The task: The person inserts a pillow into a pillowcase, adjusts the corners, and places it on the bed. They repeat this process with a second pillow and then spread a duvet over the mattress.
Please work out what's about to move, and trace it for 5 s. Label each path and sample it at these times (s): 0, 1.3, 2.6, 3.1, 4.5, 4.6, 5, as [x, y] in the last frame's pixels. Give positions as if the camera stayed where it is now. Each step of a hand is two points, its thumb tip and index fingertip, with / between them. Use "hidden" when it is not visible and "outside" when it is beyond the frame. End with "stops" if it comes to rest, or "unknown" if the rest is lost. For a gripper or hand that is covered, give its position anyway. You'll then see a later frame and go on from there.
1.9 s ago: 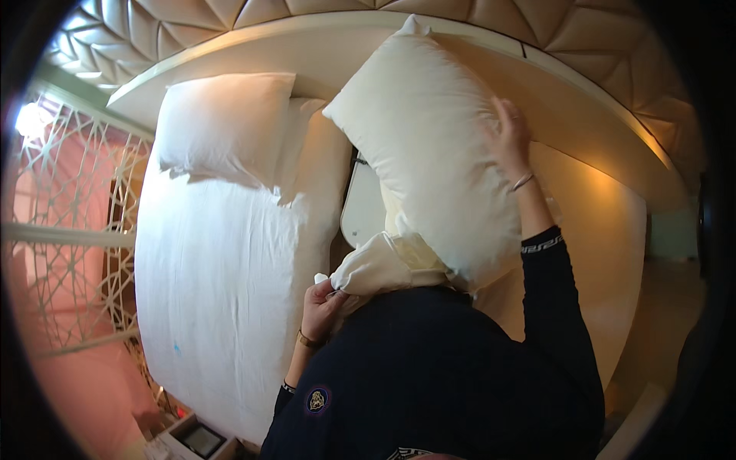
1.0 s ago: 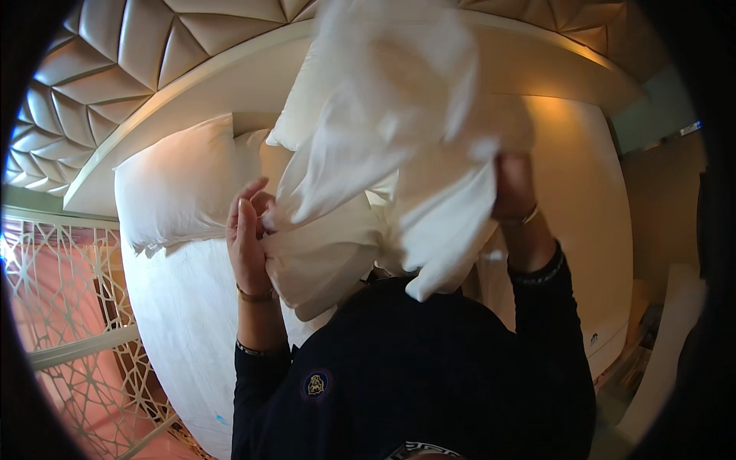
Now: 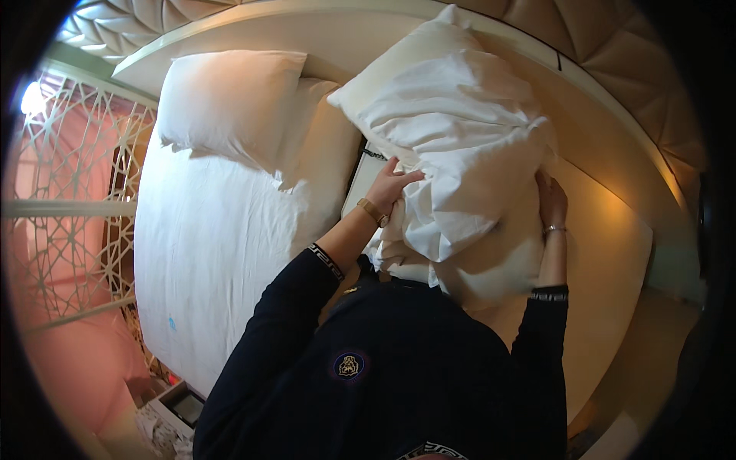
cream pillow: [403, 86] [409, 365] stops
cream pillow: [230, 103] [221, 100] [252, 330] [281, 295] [358, 440] outside outside
white pillowcase: [230, 103] [221, 100] [252, 330] [281, 295] [358, 440] outside outside
small crumpled white cloth: [391, 244] [292, 183] hidden [250, 287] hidden hidden hidden
left hand: [422, 176]/[399, 158] [247, 140]/[257, 145] [182, 273]/[204, 262] [248, 263]/[249, 255] [320, 400]/[325, 409] [343, 424]/[358, 435] outside
right hand: [537, 171]/[539, 182] [467, 184]/[480, 170] [310, 336]/[317, 327] [391, 339]/[398, 334] outside outside outside

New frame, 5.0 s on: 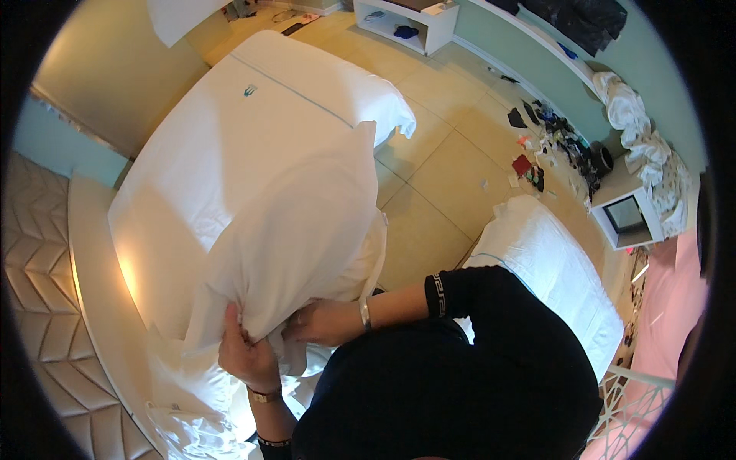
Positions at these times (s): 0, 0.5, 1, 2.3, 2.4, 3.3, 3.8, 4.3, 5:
cream pillow: [299, 236] [312, 227] [316, 248] [358, 231] [383, 218] [325, 259] [300, 304] [320, 322] [265, 308]
white pillowcase: [299, 236] [312, 227] [316, 248] [358, 231] [383, 218] [350, 218] [270, 265] [277, 277] [248, 293]
small crumpled white cloth: hidden hidden hidden hidden hidden [315, 387] [298, 408] [281, 427] [295, 402]
left hand: [252, 326]/[231, 307] [277, 333]/[274, 314] [264, 350]/[258, 325] [285, 268]/[278, 267] [283, 279]/[273, 262] [297, 349]/[280, 338] [301, 386]/[273, 376] [246, 401]/[231, 397] [267, 360]/[248, 357]
right hand: [304, 345]/[291, 339] [281, 322]/[267, 299] [294, 358]/[280, 344] [312, 363]/[313, 350] [318, 326]/[325, 313] [332, 296]/[301, 285] [320, 211]/[303, 204] [355, 233]/[347, 225] [291, 339]/[266, 319]

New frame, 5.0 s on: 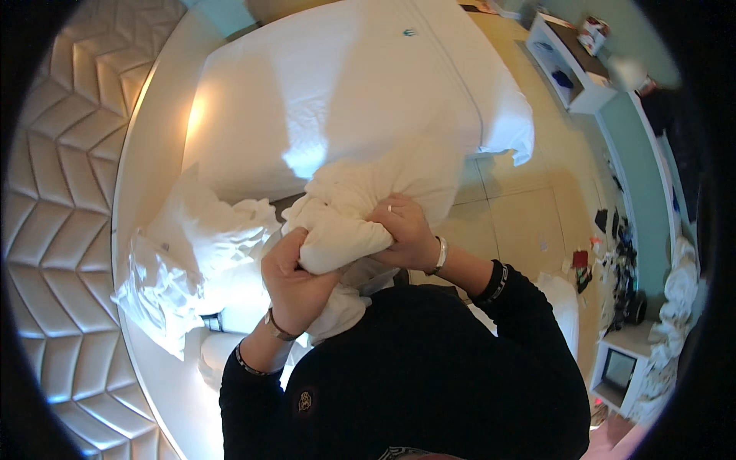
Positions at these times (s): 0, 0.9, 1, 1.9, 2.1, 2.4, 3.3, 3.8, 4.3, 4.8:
cream pillow: [374, 207] [349, 176] [349, 174] [355, 187] [313, 197] [343, 183] [202, 202] [207, 217] [199, 196] [155, 255]
white pillowcase: [368, 184] [297, 255] [295, 253] [319, 308] [319, 311] [320, 315] [323, 329] [319, 318] [318, 306] [293, 304]
small crumpled white cloth: [339, 313] [336, 304] [334, 302] [317, 323] [304, 317] [321, 315] [218, 376] [194, 345] [173, 349] [269, 349]
left hand: [343, 256]/[325, 240] [321, 267]/[318, 261] [322, 269]/[319, 262] [319, 267]/[315, 253] [318, 280]/[291, 240] [305, 260]/[285, 240] [125, 314]/[124, 286] [101, 274]/[101, 258] [112, 288]/[113, 276] [235, 321]/[228, 309]
right hand: [366, 252]/[362, 218] [363, 163]/[367, 113] [375, 165]/[379, 116] [347, 222]/[352, 180] [312, 243]/[325, 215] [281, 271]/[280, 246] [338, 243]/[330, 214] [347, 261]/[331, 225] [313, 222]/[308, 215] [122, 243]/[121, 232]

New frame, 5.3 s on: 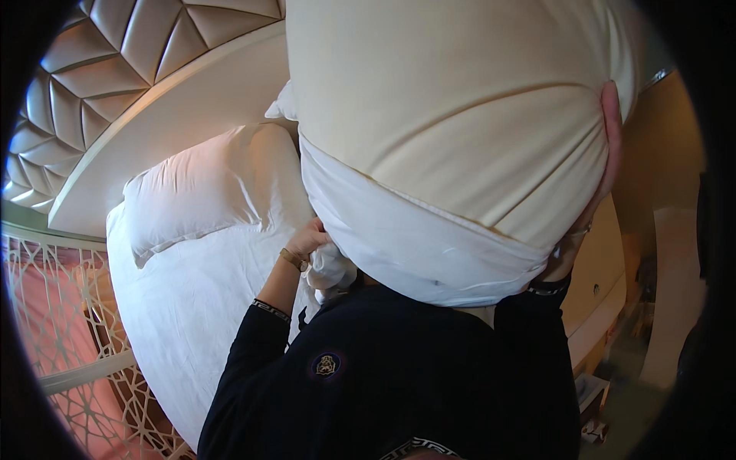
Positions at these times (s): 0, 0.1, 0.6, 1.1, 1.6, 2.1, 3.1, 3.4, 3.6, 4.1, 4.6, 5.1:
cream pillow: [454, 127] [441, 119] [390, 77] [397, 71] [396, 67] [390, 78] [394, 92] [381, 118] [376, 124] [388, 101] [395, 97] [399, 106]
white pillowcase: [414, 247] [413, 235] [393, 172] [401, 121] [401, 146] [424, 137] [463, 134] [487, 186] [525, 205] [611, 120] outside [390, 40]
small crumpled white cloth: [330, 270] [325, 276] [340, 270] [381, 226] hidden hidden hidden hidden hidden hidden [280, 97] [355, 162]
left hand: [341, 237]/[345, 217] [339, 245]/[341, 217] [336, 237]/[336, 227] [378, 189]/[374, 185] [384, 39]/[363, 5] [365, 41]/[362, 36] [330, 18]/[329, 26] [312, 20]/[310, 25] [304, 26]/[304, 34] [333, 35]/[321, 51] [341, 104]/[316, 89] [377, 98]/[339, 86]
right hand: [613, 117]/[596, 84] [598, 82]/[580, 55] outside [412, 49]/[415, 32] [335, 115]/[341, 85] [364, 120]/[357, 114] [403, 174]/[404, 167] [494, 236]/[499, 234] [566, 242]/[569, 238] [619, 104]/[614, 98] [458, 32]/[463, 36] [455, 73]/[450, 38]

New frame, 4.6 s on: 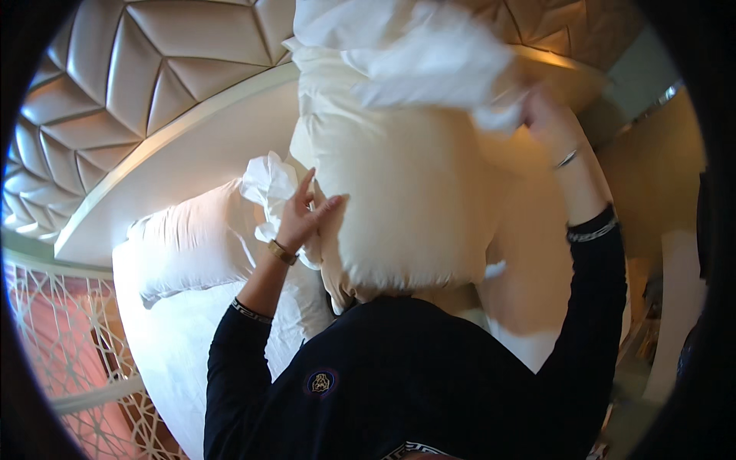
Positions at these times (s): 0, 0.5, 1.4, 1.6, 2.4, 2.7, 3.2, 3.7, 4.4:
cream pillow: [397, 178] [401, 195] [416, 192] [420, 203] [377, 148] stops
white pillowcase: [425, 58] [392, 114] stops
cream pillow: [195, 247] [195, 247] [195, 247] [195, 247] [195, 247] [195, 247] [152, 274] [135, 295] [206, 454]
white pillowcase: [195, 247] [195, 247] [195, 247] [195, 247] [195, 247] [195, 247] [152, 274] [135, 295] [206, 454]
small crumpled white cloth: [270, 190] [351, 265] [333, 262] [337, 270] [319, 380] [293, 393] [274, 372] [269, 375] [291, 433]
left hand: [336, 201]/[309, 173] [375, 196]/[334, 170] [389, 204]/[364, 205] [373, 229]/[357, 231] [294, 368]/[298, 364] [274, 392]/[278, 390] [264, 381]/[266, 378] [262, 385]/[257, 385] [265, 419]/[247, 420]
right hand: [472, 115]/[478, 120] [464, 157]/[461, 113] [458, 140]/[466, 113] [448, 169]/[443, 145] [342, 336]/[333, 331] [291, 309]/[290, 309] [253, 259]/[260, 262] [209, 262]/[212, 269] [182, 434]/[164, 425]

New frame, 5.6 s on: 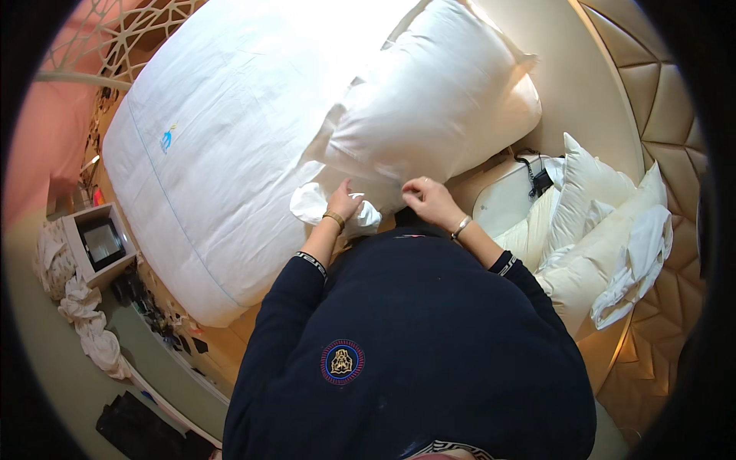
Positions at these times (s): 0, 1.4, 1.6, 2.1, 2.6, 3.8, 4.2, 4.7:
cream pillow: [420, 103] [433, 92] [424, 85] [406, 110] [383, 136] [430, 103] [433, 64] [448, 83]
white pillowcase: [420, 103] [433, 92] [424, 85] [406, 110] [348, 181] [396, 159] [442, 146] [408, 127]
small crumpled white cloth: [333, 209] [377, 198] [364, 202] [310, 227] [285, 232] hidden [352, 97] hidden
left hand: [361, 197]/[347, 177] [390, 194]/[390, 188] [390, 194]/[387, 191] [362, 217]/[346, 228] [320, 161]/[302, 157] [354, 99]/[345, 83] [471, 137]/[450, 109] [440, 179]/[435, 168]
right hand: [408, 196]/[407, 190] [411, 177]/[405, 174] [384, 174]/[373, 166] [345, 188]/[348, 185] [435, 175]/[456, 175] [514, 92]/[535, 110] [519, 37]/[527, 62] [521, 34]/[523, 51]

